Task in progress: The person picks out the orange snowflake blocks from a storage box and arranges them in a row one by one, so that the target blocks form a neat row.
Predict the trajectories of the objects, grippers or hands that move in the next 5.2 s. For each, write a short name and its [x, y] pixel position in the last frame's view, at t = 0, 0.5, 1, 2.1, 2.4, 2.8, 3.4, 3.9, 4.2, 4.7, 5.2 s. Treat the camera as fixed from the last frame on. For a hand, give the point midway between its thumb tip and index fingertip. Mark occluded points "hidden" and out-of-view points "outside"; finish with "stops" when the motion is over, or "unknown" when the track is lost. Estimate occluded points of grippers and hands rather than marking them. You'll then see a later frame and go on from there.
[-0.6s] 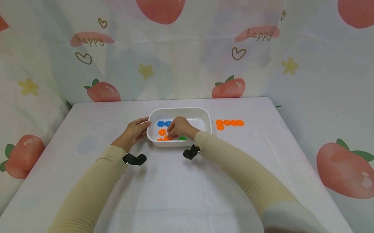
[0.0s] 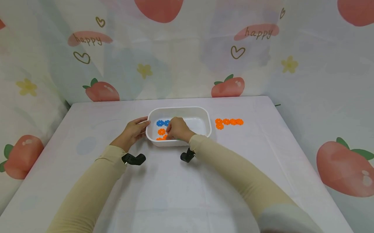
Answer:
orange snowflake block: [166, 137] [166, 137] [166, 137] [169, 133] [173, 131] [177, 130] [181, 128] [185, 125] [188, 124] [194, 122] [201, 120]
right hand: [173, 135] [174, 136] [174, 135] [176, 131] [181, 129] [184, 128] [189, 126] [193, 123] [196, 122] [202, 120] [209, 119]

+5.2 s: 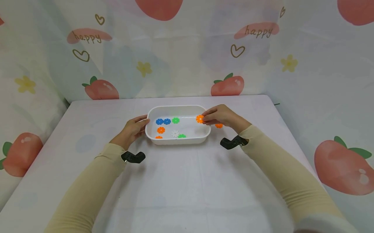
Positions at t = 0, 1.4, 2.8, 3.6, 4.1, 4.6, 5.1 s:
orange snowflake block: [200, 119] [214, 119] [223, 123] stops
right hand: [209, 117] [223, 117] [233, 121] [235, 123] [233, 119] [210, 109] [188, 114]

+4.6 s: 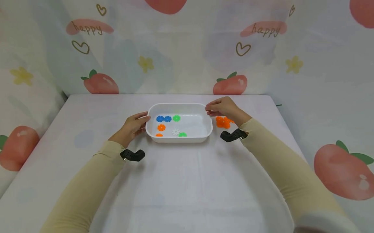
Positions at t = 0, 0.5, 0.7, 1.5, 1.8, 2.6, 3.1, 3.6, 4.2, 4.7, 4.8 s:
right hand: [213, 108] [190, 112] [182, 117] [168, 131] [167, 133] [168, 135] [168, 134] [169, 134] [166, 133] [171, 131] [172, 131]

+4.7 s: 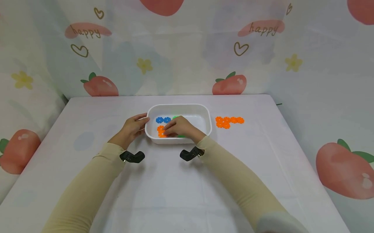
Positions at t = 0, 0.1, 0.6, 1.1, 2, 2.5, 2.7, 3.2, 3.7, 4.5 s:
orange snowflake block: [162, 135] [163, 134] [170, 133] [176, 130] [186, 124] [192, 124] [194, 123] [202, 122] [210, 122] [220, 122]
right hand: [170, 132] [171, 132] [179, 131] [184, 129] [195, 123] [201, 122] [203, 121] [211, 120] [219, 119] [229, 118]

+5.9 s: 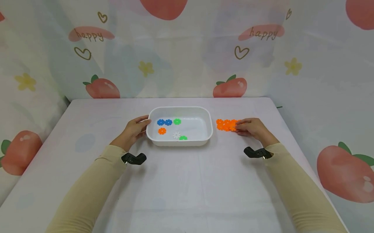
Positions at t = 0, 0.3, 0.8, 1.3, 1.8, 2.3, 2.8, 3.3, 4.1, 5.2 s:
right hand: [242, 125] [242, 125] [242, 126] [239, 118] [217, 106] [191, 110] [176, 121] [171, 127] [169, 129] [169, 132]

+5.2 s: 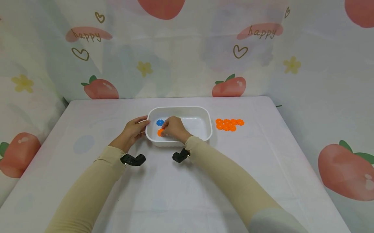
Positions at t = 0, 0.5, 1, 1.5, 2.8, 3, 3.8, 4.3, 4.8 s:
orange snowflake block: [161, 133] [161, 132] [162, 131] [162, 129] [177, 126] [180, 125] [186, 123] [192, 120] [199, 118]
right hand: [169, 132] [169, 131] [170, 130] [170, 128] [185, 125] [188, 124] [194, 121] [201, 119] [208, 117]

